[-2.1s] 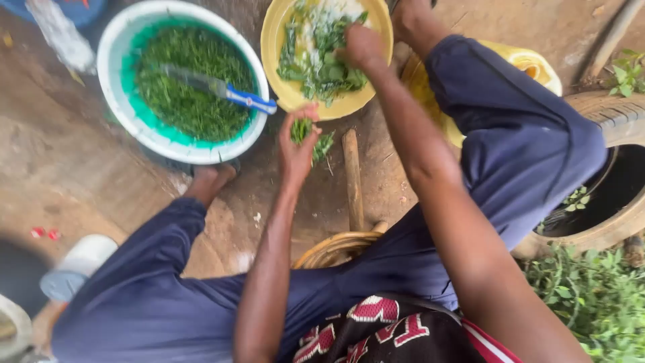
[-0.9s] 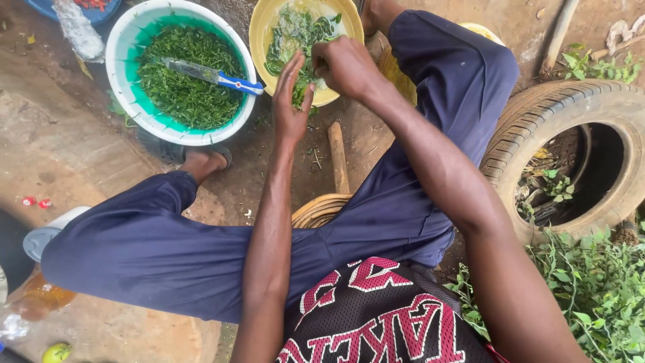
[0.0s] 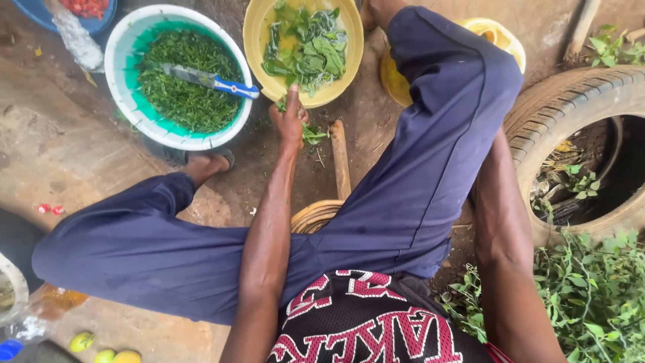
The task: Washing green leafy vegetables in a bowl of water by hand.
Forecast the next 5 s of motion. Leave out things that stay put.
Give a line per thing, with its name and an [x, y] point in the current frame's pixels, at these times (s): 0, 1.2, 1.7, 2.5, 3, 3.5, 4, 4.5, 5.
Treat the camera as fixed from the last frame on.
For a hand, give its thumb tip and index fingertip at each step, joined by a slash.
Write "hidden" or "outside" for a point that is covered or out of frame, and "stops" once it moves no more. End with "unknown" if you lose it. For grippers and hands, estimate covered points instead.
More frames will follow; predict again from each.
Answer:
bunch of green leaves: [300, 119] [302, 104] [304, 91] [282, 71] [305, 50] [293, 57] [276, 57] [281, 61] [276, 70]
yellow plastic jerrycan: [453, 61] [447, 160] stops
left hand: [292, 87]/[302, 106] [302, 84]/[298, 78] [301, 77]/[300, 79] [277, 57]/[286, 62] [317, 59]/[312, 39] [300, 55]/[295, 46] [285, 50]/[276, 44] [289, 55]/[282, 51] [273, 52]/[266, 54]
right hand: [493, 98]/[498, 91] [407, 41]/[415, 36] [315, 96]/[315, 94] [342, 63]/[342, 58] [314, 29]/[314, 36] [304, 54]/[311, 53] [330, 41]/[333, 39] [311, 28]/[310, 27] [307, 41]/[313, 36]

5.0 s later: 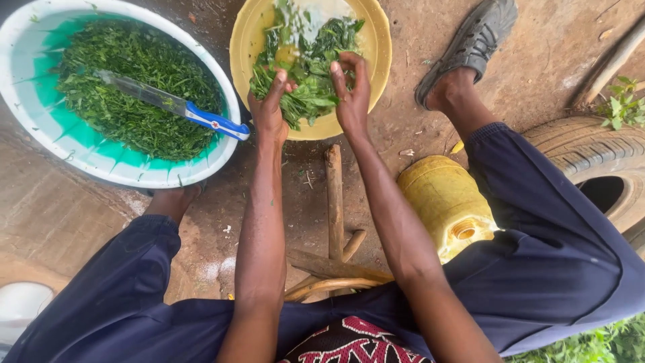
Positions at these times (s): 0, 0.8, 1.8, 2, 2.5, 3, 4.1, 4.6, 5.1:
bunch of green leaves: [282, 91] [296, 94] [283, 83] [289, 77] [299, 81] [297, 86] [288, 86] [281, 88] [274, 88]
left hand: [282, 72]/[267, 62] [292, 76]/[293, 75] [300, 78]/[290, 68] [296, 75]/[298, 57] [304, 82]/[308, 62] [310, 78]/[292, 63] [298, 71]/[288, 63] [288, 72]/[271, 62] [275, 67]/[251, 58]
right hand: [331, 67]/[336, 52] [312, 78]/[298, 90] [339, 39]/[332, 37] [325, 29]/[331, 40] [329, 63]/[335, 81] [318, 66]/[308, 63] [353, 35]/[342, 52] [291, 94]/[289, 77] [329, 85]/[336, 70]

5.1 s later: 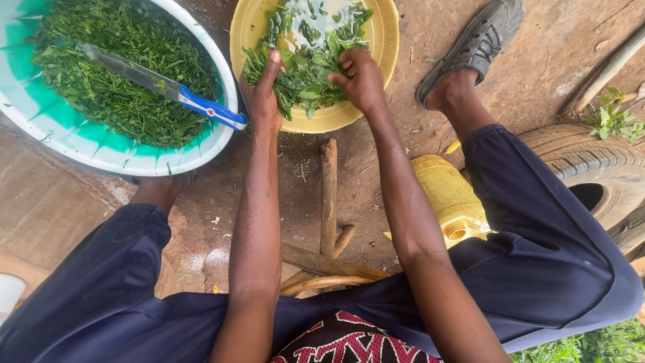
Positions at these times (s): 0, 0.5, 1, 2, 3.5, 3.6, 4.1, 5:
bunch of green leaves: [272, 79] [278, 77] [282, 76] [287, 80] [298, 81] [300, 82] [289, 84] [283, 79]
left hand: [276, 57]/[249, 45] [290, 69]/[284, 67] [294, 81]/[290, 62] [298, 63]/[295, 48] [317, 78]/[296, 67] [318, 82]/[294, 66] [303, 73]/[290, 64] [299, 72]/[276, 57]
right hand: [329, 79]/[336, 64] [343, 53]/[344, 41] [338, 58]/[332, 48] [311, 88]/[312, 86] [313, 67]/[307, 54] [313, 71]/[302, 58] [320, 55]/[316, 57] [327, 51]/[324, 37]

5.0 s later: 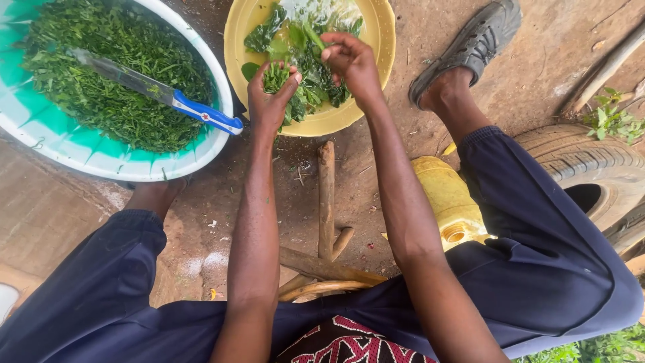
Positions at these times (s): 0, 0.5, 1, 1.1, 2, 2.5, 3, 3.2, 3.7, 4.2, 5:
bunch of green leaves: [282, 83] [296, 76] [289, 79] [286, 76] [285, 79] [276, 77] [310, 96] [302, 86] [304, 109] [302, 112] [299, 76]
single green stalk: [314, 38] [327, 38] [318, 37] [320, 36] [319, 30] [321, 25] hidden hidden hidden hidden hidden
left hand: [299, 75]/[275, 61] [312, 69]/[306, 54] [301, 69]/[301, 64] [296, 68]/[294, 59] [299, 67]/[287, 56] [290, 63]/[292, 64] [325, 90]/[316, 67] [306, 73]/[299, 59] [300, 76]/[284, 85] [300, 85]/[287, 92] [310, 70]/[310, 55]
right hand: [326, 55]/[323, 41] [314, 56]/[318, 51] [303, 61]/[307, 66] [301, 58]/[306, 63] [302, 53]/[303, 60] [306, 42]/[302, 41] outside [341, 38]/[334, 31] [307, 70]/[323, 38] [323, 51]/[330, 20] [347, 23]/[346, 27]

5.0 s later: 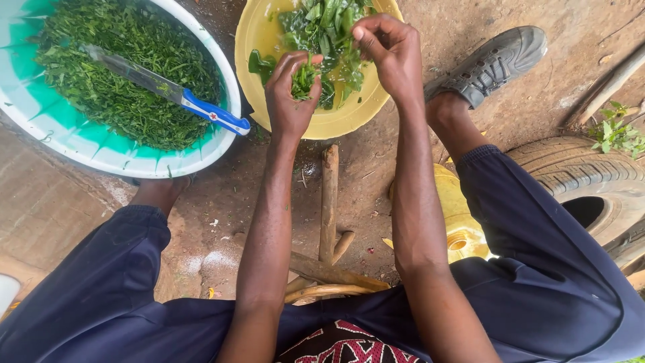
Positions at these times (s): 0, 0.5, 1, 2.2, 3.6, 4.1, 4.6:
bunch of green leaves: [305, 81] [301, 84] [296, 94] [293, 84] [297, 94] [304, 105] [290, 91]
left hand: [316, 74]/[317, 60] [320, 75]/[310, 66] [309, 80]/[303, 70] [304, 78]/[293, 58] [306, 78]/[280, 66] [317, 104]/[308, 93] [302, 81]/[276, 70]
right hand: [355, 30]/[354, 34] [354, 32]/[348, 33] [343, 61]/[344, 60] [345, 47]/[343, 38] [314, 76]/[312, 81] [317, 73]/[316, 72] [327, 72]/[323, 71]

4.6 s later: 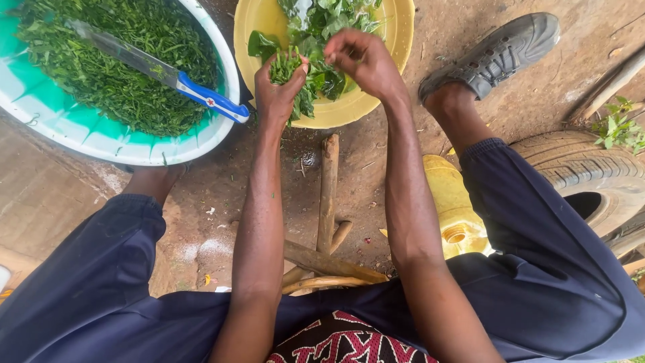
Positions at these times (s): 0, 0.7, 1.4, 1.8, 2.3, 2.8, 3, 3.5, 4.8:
bunch of green leaves: [290, 79] [306, 72] [295, 78] [302, 69] [299, 67] [283, 70] [282, 70] [285, 74] [290, 74]
left hand: [304, 69]/[276, 56] [310, 75]/[311, 43] [312, 72]/[302, 59] [311, 69]/[305, 51] [305, 67]/[303, 52] [292, 57]/[274, 45] [290, 56]/[271, 34] [289, 62]/[281, 52] [302, 62]/[294, 49]
right hand: [330, 59]/[326, 59] [325, 55]/[323, 53] [330, 13]/[333, 14] [348, 9]/[352, 7] [347, 29]/[338, 30] [332, 58]/[316, 30] [330, 56]/[324, 55] [340, 47]/[333, 39] [353, 17]/[351, 23]

